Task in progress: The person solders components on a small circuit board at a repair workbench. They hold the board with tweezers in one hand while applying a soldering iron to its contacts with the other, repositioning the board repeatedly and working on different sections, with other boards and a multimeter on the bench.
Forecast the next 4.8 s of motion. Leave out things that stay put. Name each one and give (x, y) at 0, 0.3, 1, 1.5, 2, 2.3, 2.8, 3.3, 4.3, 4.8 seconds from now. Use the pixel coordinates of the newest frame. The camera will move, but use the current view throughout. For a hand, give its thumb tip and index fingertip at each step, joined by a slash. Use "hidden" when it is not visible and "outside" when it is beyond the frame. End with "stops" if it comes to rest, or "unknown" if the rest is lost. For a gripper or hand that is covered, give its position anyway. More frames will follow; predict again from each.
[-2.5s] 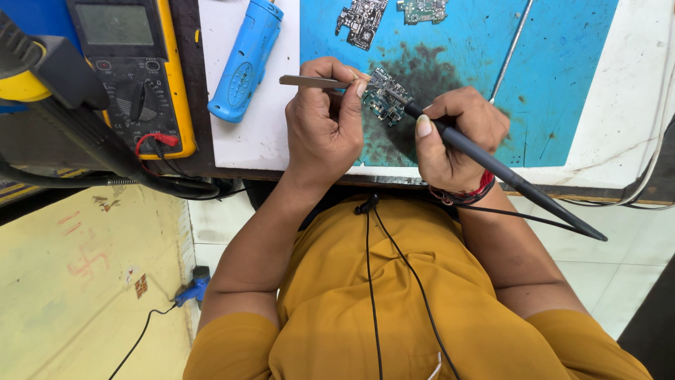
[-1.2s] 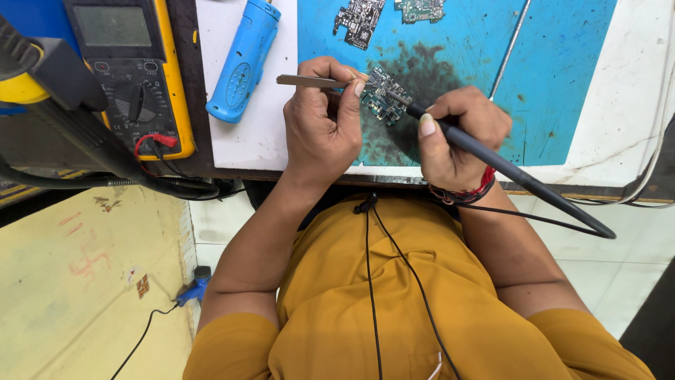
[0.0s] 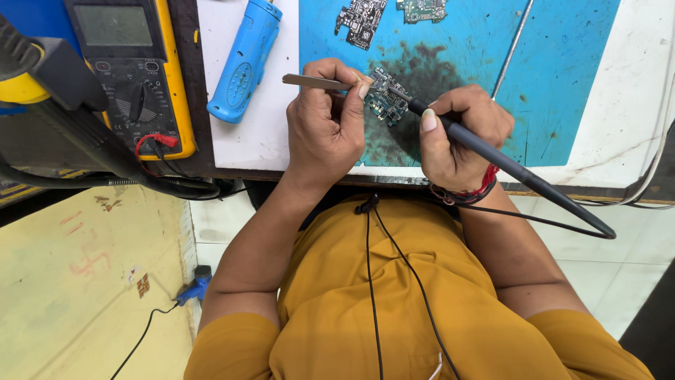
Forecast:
black soldering iron: (467, 138) (470, 139) (436, 143) (482, 129) (466, 131) (464, 133) (461, 133) (460, 133) (458, 133) (464, 134)
right hand: (429, 109)/(439, 112) (434, 108)/(443, 108) (409, 117)/(421, 94) (443, 109)/(455, 93) (428, 103)/(433, 107) (425, 104)/(429, 108) stops

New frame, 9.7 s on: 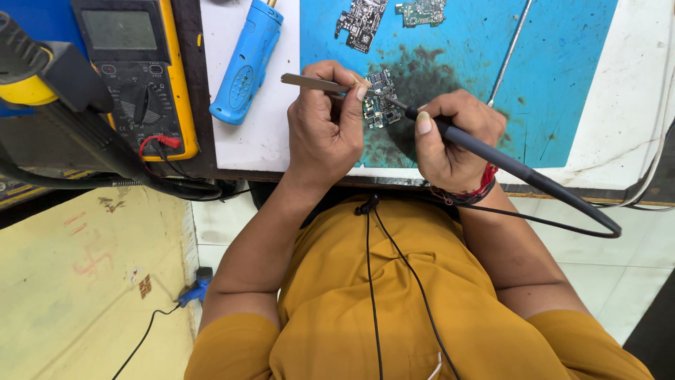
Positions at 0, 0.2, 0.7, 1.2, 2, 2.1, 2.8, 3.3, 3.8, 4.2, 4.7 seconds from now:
black soldering iron: (463, 139) (463, 139) (462, 140) (462, 140) (465, 140) (465, 139) (472, 145) (409, 129) (453, 117) (456, 143) (450, 143)
metal tweezers: (325, 85) (327, 85) (326, 85) (328, 86) (331, 86) (332, 86) (333, 89) (303, 99) (314, 88) stops
left hand: (361, 85)/(347, 77) (363, 85)/(349, 78) (362, 85)/(348, 78) (363, 85)/(349, 78) (367, 85)/(353, 76) (367, 85)/(354, 77) (366, 88)/(352, 79) (335, 93)/(314, 85) (348, 86)/(333, 80) (355, 86)/(341, 79) (352, 85)/(340, 78)
right hand: (423, 109)/(427, 116) (423, 109)/(427, 115) (421, 110)/(426, 116) (421, 111)/(427, 117) (424, 111)/(431, 115) (425, 111)/(432, 115) (432, 116)/(436, 116) (387, 137)/(392, 89) (421, 98)/(441, 66) (417, 116)/(422, 114) (410, 117)/(416, 115)

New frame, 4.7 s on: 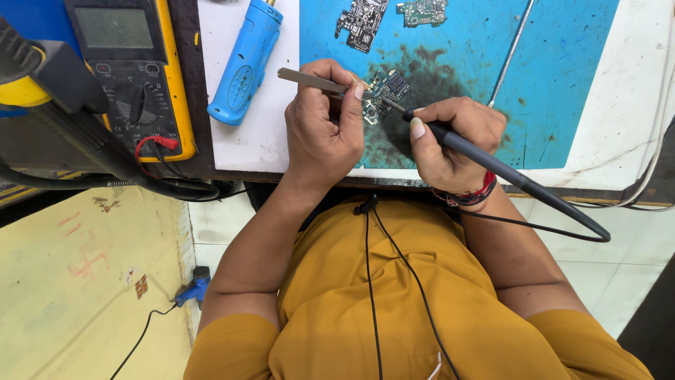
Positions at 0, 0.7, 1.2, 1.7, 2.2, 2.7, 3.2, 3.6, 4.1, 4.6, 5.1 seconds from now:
black soldering iron: (460, 145) (459, 147) (461, 147) (461, 156) (457, 156) stops
right hand: (418, 117)/(424, 115) (417, 116)/(423, 117) (423, 117)/(430, 113) (428, 125)/(435, 122) (422, 123)/(427, 127) stops

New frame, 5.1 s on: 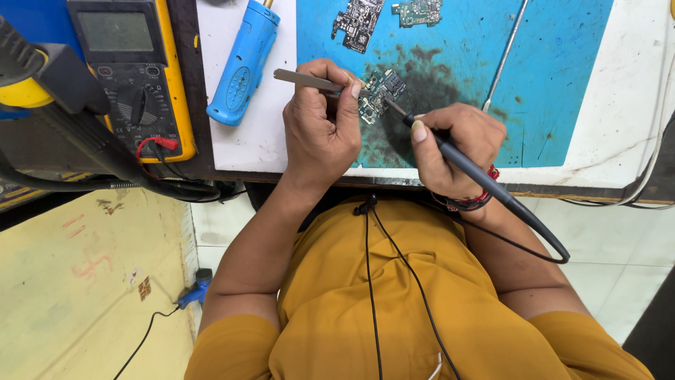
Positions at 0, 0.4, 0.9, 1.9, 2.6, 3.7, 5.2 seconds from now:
black soldering iron: (451, 154) (451, 156) (454, 156) (454, 155) (454, 154) (475, 141) hidden
metal tweezers: (319, 83) (318, 83) (321, 83) (320, 83) (321, 83) (320, 92) (240, 212)
small dark green circuit board: (380, 96) (380, 97) (382, 95) (381, 96) (382, 96) (383, 102) (353, 127)
left hand: (353, 83)/(341, 75) (354, 83)/(342, 75) (356, 82)/(344, 74) (356, 83)/(344, 75) (356, 83)/(344, 76) (356, 90)/(342, 83) (263, 202)/(243, 200)
right hand: (419, 120)/(426, 126) (418, 123)/(427, 129) (421, 123)/(429, 129) (420, 124)/(428, 130) (419, 123)/(426, 127) (443, 111)/(456, 103) unknown

